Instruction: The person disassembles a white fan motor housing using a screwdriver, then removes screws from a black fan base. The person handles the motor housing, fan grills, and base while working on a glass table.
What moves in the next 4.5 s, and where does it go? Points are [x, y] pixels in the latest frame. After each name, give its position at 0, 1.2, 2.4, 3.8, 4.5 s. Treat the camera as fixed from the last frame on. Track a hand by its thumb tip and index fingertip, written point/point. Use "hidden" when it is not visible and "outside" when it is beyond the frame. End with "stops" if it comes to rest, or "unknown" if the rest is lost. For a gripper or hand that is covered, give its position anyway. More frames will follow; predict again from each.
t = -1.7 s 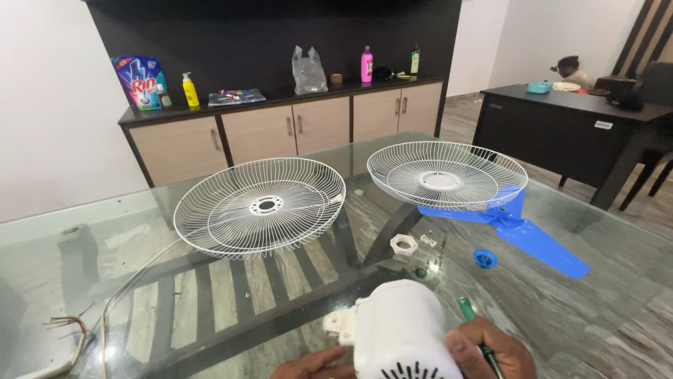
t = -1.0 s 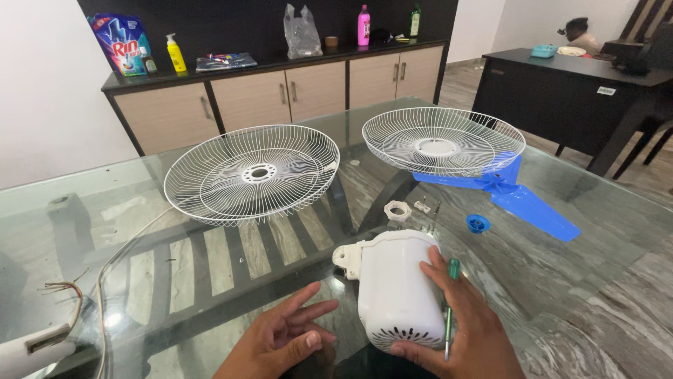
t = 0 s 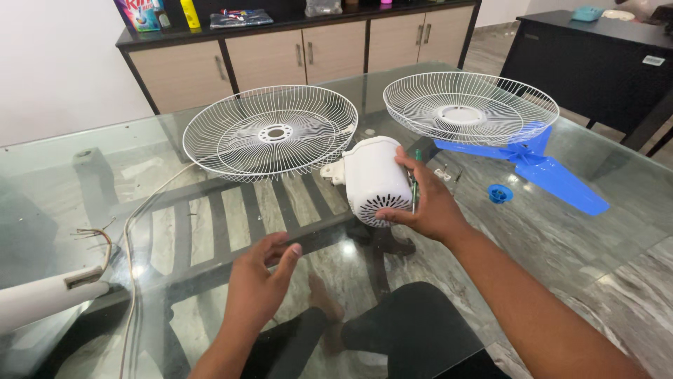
green-handled screwdriver: [415, 181] [307, 205] [280, 219] [284, 219] [297, 209]
left hand: [297, 249]/[284, 236] [222, 251]/[234, 227] [218, 234]/[195, 226] [266, 264]/[247, 241] outside
right hand: [379, 220]/[400, 159] [296, 206]/[302, 202] [276, 230]/[285, 232] [295, 231]/[276, 217] [283, 205]/[289, 210]

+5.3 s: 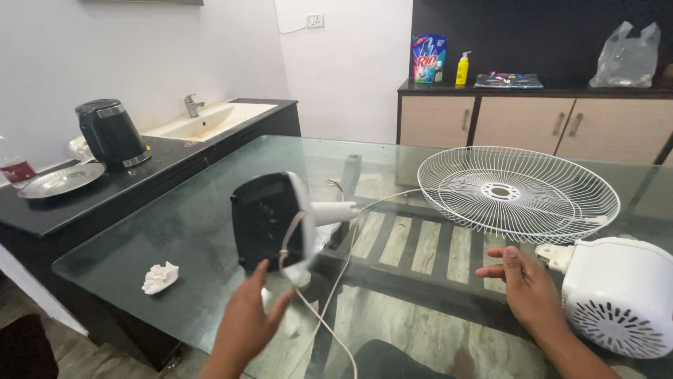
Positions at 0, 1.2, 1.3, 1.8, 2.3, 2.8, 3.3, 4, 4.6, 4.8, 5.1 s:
green-handled screwdriver: hidden [450, 276] [491, 253] [513, 248] [512, 260] [521, 264] [526, 263] [505, 271] [513, 272] [506, 274] [498, 271]
white fan base with black bottom plate: [276, 220] [414, 242] [412, 234] [438, 241] [444, 242] [442, 238] [438, 239] [448, 232] stops
left hand: [290, 296]/[263, 260] [381, 261]/[371, 246] [383, 240]/[368, 220] [438, 194]/[442, 174] [454, 192]/[488, 176] [452, 197]/[489, 178] [448, 204]/[487, 181] [470, 205]/[500, 189] [467, 206]/[497, 189] stops
right hand: [507, 246]/[491, 254] [410, 312]/[438, 255] [437, 289]/[476, 235] [482, 275]/[511, 219] [496, 265]/[518, 225] [516, 262]/[537, 226] [506, 259]/[513, 243] [506, 276]/[521, 256] [512, 274]/[518, 259] [508, 276]/[509, 262] [499, 275]/[498, 257]

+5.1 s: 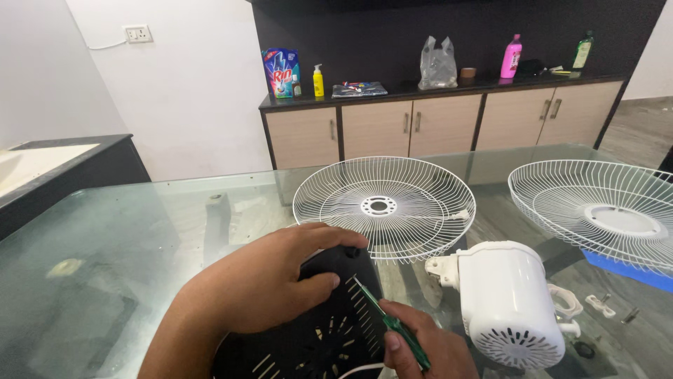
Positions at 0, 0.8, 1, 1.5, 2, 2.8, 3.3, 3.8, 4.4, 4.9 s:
green-handled screwdriver: [392, 323] [409, 327] [405, 329] [382, 329] [409, 330] [412, 322] [385, 319] [398, 307] [402, 320] [380, 335]
left hand: [331, 286]/[363, 244] [331, 289]/[365, 243] [338, 288]/[374, 241] [333, 290]/[368, 238] [325, 290]/[356, 241] [326, 290]/[354, 239] [329, 287]/[348, 238] [338, 288]/[357, 235] [332, 288]/[351, 238] [329, 288]/[355, 233]
right hand: [393, 332]/[389, 301] [408, 334]/[409, 311] [403, 332]/[404, 312] [379, 339]/[388, 308] [399, 325]/[398, 310] [408, 325]/[407, 311] [384, 330]/[381, 331] [403, 307]/[394, 301] [397, 324]/[401, 321] [373, 341]/[380, 342]

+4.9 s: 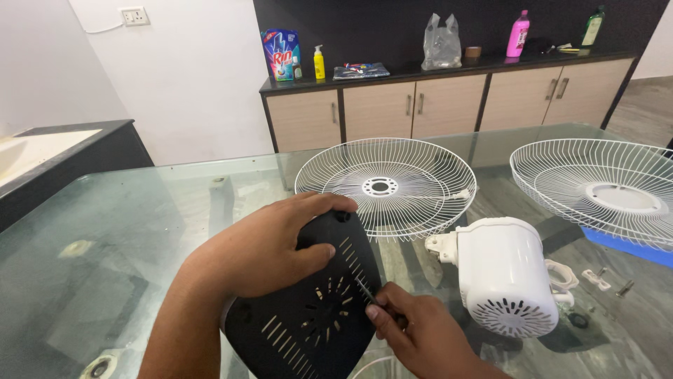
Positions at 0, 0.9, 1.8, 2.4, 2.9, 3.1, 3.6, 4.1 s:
green-handled screwdriver: [379, 305] [388, 290] [428, 269] [427, 274] [418, 281] [417, 281] [400, 288] [409, 278]
white fan base with black bottom plate: [312, 301] [320, 294] [329, 298] [333, 301] stops
left hand: [330, 256]/[355, 206] [343, 258]/[361, 211] [323, 258]/[343, 201] [328, 265]/[360, 202] [321, 265]/[352, 209] [328, 265]/[357, 208] [323, 266]/[360, 207] [319, 268]/[354, 210]
right hand: [372, 310]/[379, 312] [380, 293]/[387, 306] [425, 277]/[430, 258] [423, 282]/[426, 261] [416, 289]/[417, 268] [414, 291]/[416, 270] [401, 304]/[403, 277] [412, 294]/[412, 268]

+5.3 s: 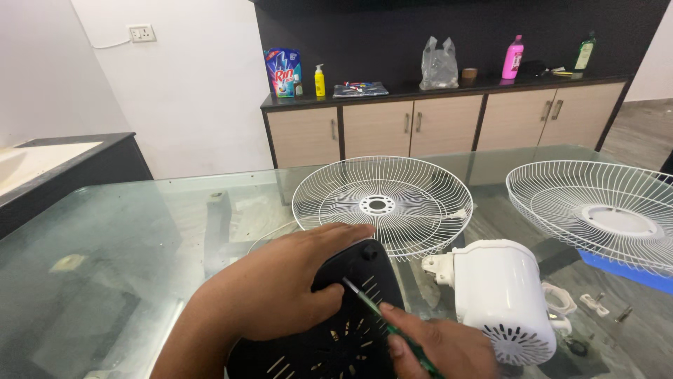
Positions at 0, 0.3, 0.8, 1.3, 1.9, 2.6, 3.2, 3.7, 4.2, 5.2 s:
green-handled screwdriver: [392, 327] [403, 310] [412, 314] [388, 333] [401, 311] [419, 323] [404, 315] [423, 329] [415, 312] [444, 317]
white fan base with black bottom plate: [331, 330] [338, 326] [347, 335] [353, 332] [358, 332] [351, 336] stops
left hand: [328, 295]/[369, 228] [332, 296]/[370, 231] [350, 308]/[388, 239] [341, 314]/[391, 235] [365, 255]/[391, 244] [362, 259]/[386, 246] [364, 263]/[387, 246] [361, 264]/[384, 246] [363, 253]/[386, 245] [391, 286]/[387, 249]
right hand: [393, 337]/[389, 308] [406, 324]/[406, 293] [412, 323]/[412, 296] [397, 355]/[391, 330] [403, 336]/[401, 305] [420, 335]/[414, 317] [411, 335]/[402, 308] [419, 334]/[415, 320] [414, 324]/[412, 295] [435, 323]/[447, 301]

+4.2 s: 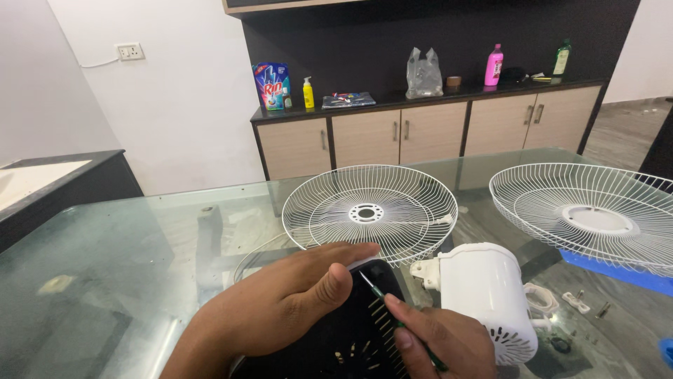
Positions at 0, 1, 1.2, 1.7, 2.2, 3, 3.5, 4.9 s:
green-handled screwdriver: [400, 319] [428, 322] [433, 330] [433, 333] [454, 313] [436, 306] [404, 308] [378, 247]
white fan base with black bottom plate: [334, 339] [336, 344] [341, 347] [338, 348] [344, 347] [353, 340] [347, 337] [299, 304]
left hand: [342, 263]/[369, 253] [370, 294]/[370, 258] [374, 322]/[382, 257] [367, 320]/[385, 254] [358, 332]/[383, 256] [342, 337]/[372, 254] [343, 328]/[369, 247] [294, 284]/[324, 227]
right hand: [399, 331]/[396, 302] [420, 329]/[430, 307] [430, 336]/[436, 325] [421, 333]/[431, 321] [444, 294]/[443, 315] [412, 312]/[410, 297] [389, 335]/[391, 297] [364, 259]/[368, 253]

